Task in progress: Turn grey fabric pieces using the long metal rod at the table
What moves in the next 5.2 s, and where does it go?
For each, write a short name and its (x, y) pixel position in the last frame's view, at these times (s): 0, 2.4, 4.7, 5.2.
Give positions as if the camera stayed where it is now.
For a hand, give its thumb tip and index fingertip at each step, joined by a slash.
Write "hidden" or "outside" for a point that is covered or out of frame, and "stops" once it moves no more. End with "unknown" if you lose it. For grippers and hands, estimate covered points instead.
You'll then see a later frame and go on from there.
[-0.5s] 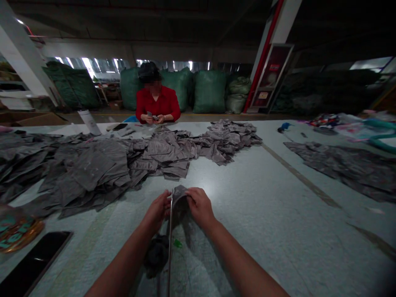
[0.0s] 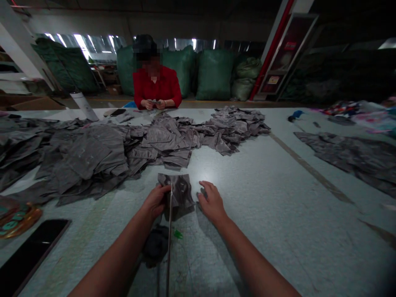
grey fabric piece: hidden (179, 188) (187, 190) (187, 190)
right hand: (200, 194)/(197, 183) (176, 204)/(174, 191) (198, 195)/(191, 190) (198, 195)/(191, 191)

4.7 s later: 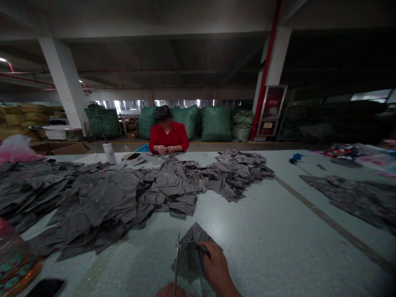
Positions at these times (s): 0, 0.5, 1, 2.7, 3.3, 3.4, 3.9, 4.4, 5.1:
grey fabric piece: (193, 246) (193, 246) (192, 249) (187, 260) (188, 235) (185, 235) (184, 239) (182, 249) (179, 240)
right hand: (205, 252)/(197, 246) (205, 253)/(197, 247) (205, 253)/(197, 246) (198, 249)/(194, 242) (192, 236)/(186, 238) (192, 234)/(186, 236) (192, 233)/(185, 227) (193, 251)/(185, 240) (188, 232)/(181, 227)

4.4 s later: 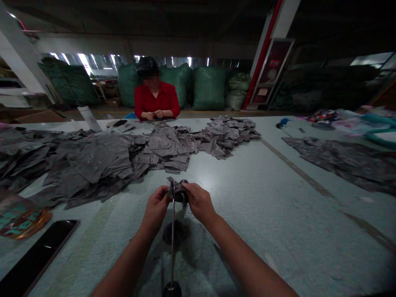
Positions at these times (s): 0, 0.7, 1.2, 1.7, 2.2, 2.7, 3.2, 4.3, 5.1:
grey fabric piece: (178, 191) (175, 184) (170, 183) (171, 182) (168, 196) (173, 202) (168, 213) (177, 195) (178, 197)
left hand: (175, 192)/(175, 192) (171, 179)/(174, 179) (170, 194)/(169, 187) (158, 178)/(167, 178) (159, 208)/(159, 205) (178, 193)/(180, 204) unknown
right hand: (188, 192)/(180, 185) (182, 179)/(176, 175) (178, 193)/(171, 186) (175, 199)/(166, 191) (175, 217)/(167, 208) (174, 240)/(165, 233) (171, 226)/(174, 206) unknown

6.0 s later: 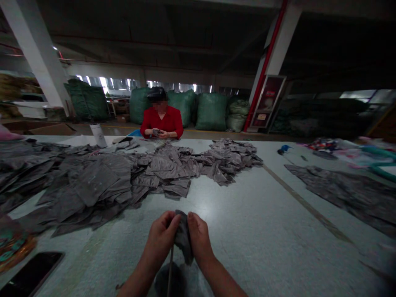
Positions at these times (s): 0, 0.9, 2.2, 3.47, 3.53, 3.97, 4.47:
grey fabric piece: (183, 234) (178, 244) (177, 249) (177, 244) (179, 244) (176, 223) (169, 252)
left hand: (180, 216)/(181, 222) (175, 224)/(175, 228) (180, 220)/(180, 230) (180, 218)/(176, 231) (181, 217)/(176, 229) (159, 219)/(159, 235) (147, 242)/(149, 232)
right hand: (187, 215)/(184, 228) (179, 213)/(176, 226) (183, 218)/(177, 231) (181, 227)/(179, 240) (183, 228)/(183, 239) (184, 213)/(185, 214) (180, 218)/(177, 232)

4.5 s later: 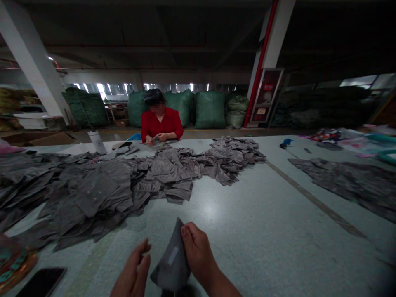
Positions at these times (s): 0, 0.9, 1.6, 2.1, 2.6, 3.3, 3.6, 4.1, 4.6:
grey fabric piece: (173, 262) (182, 259) (181, 262) (181, 256) (179, 261) (175, 248) (169, 258) (177, 250) (174, 251)
left hand: (149, 253)/(151, 241) (185, 224)/(182, 237) (182, 224)/(181, 239) (183, 222)/(182, 238) (183, 226)/(183, 237) (172, 215)/(172, 226) (162, 254)/(166, 259) (178, 221)/(179, 233) (177, 223)/(177, 236)
right hand: (183, 225)/(180, 240) (188, 228)/(186, 246) (185, 230)/(185, 249) (183, 232)/(177, 245) (185, 239)/(174, 246) (183, 220)/(181, 230) (171, 234)/(172, 247) (181, 239)/(175, 256) (180, 244)/(173, 257)

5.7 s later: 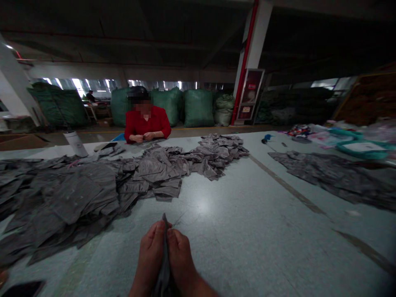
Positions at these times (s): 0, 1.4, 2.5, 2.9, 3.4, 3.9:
grey fabric piece: (165, 257) (159, 259) (164, 258) (162, 259) (122, 266) (122, 275)
left hand: (167, 227)/(172, 235) (149, 233)/(147, 229) (166, 221)/(166, 225) (166, 221)/(166, 226) (123, 243)/(125, 242) (121, 261)/(123, 247)
right hand: (171, 233)/(163, 246) (165, 238)/(164, 257) (168, 235)/(165, 254) (167, 236)/(166, 255) (180, 204)/(177, 205) (176, 197)/(175, 199)

